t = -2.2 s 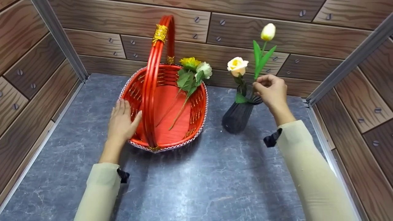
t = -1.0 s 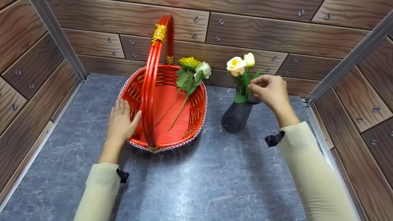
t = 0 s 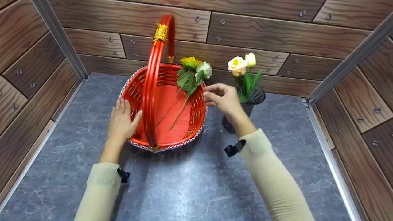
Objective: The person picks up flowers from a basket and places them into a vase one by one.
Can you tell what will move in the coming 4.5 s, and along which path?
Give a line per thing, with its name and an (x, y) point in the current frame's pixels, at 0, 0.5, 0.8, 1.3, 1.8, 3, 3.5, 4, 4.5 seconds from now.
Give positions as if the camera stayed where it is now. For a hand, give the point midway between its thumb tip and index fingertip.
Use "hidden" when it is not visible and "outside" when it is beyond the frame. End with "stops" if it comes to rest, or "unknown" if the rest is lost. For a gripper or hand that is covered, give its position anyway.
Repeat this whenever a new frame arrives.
right hand: (210, 96) (202, 99) (199, 103) (194, 101) (194, 102) (192, 104) (191, 104) (190, 103) (193, 100)

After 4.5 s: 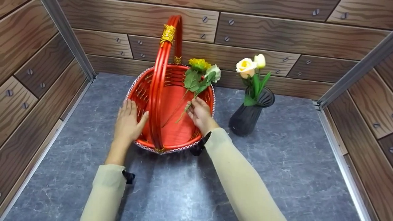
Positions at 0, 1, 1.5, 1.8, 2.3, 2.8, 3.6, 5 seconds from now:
white rose: (201, 90) (203, 88) (206, 86) (207, 85) (216, 80) (222, 77) (246, 73) (312, 67)
right hand: (199, 102) (199, 99) (204, 102) (206, 103) (214, 99) (218, 97) (237, 96) (295, 83)

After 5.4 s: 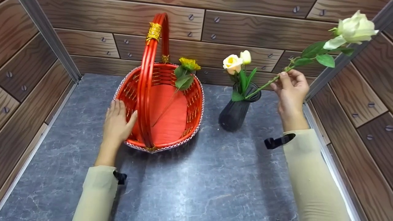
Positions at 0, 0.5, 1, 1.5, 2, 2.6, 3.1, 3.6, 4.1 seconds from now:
white rose: (304, 61) (293, 60) (273, 64) (271, 63) (265, 66) (261, 80) (260, 85) stops
right hand: (285, 76) (275, 78) (264, 79) (265, 78) (259, 85) (265, 93) (261, 98) (230, 99) (207, 100)

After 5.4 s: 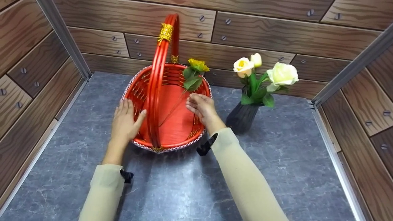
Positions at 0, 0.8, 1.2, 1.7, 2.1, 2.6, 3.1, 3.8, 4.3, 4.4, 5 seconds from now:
yellow sunflower: (191, 83) (191, 83) (191, 83) (191, 83) (191, 83) (195, 84) (195, 83) (198, 78) (207, 77) (209, 77) (221, 74)
right hand: (197, 99) (193, 96) (192, 97) (188, 100) (188, 100) (191, 99) (191, 98) (197, 94) (208, 98) (210, 99) (220, 101)

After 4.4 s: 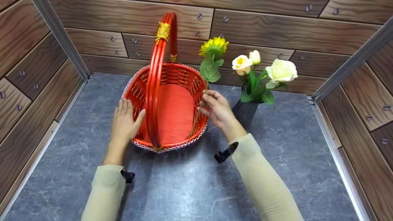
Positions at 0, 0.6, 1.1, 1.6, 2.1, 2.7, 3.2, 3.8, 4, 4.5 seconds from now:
yellow sunflower: (208, 75) (220, 72) (235, 72) (260, 67) (288, 50) (312, 34) (304, 40) (303, 63) (305, 68) (299, 75)
right hand: (209, 98) (219, 99) (232, 102) (256, 96) (278, 81) (294, 66) (288, 70) (285, 84) (285, 85) (280, 91)

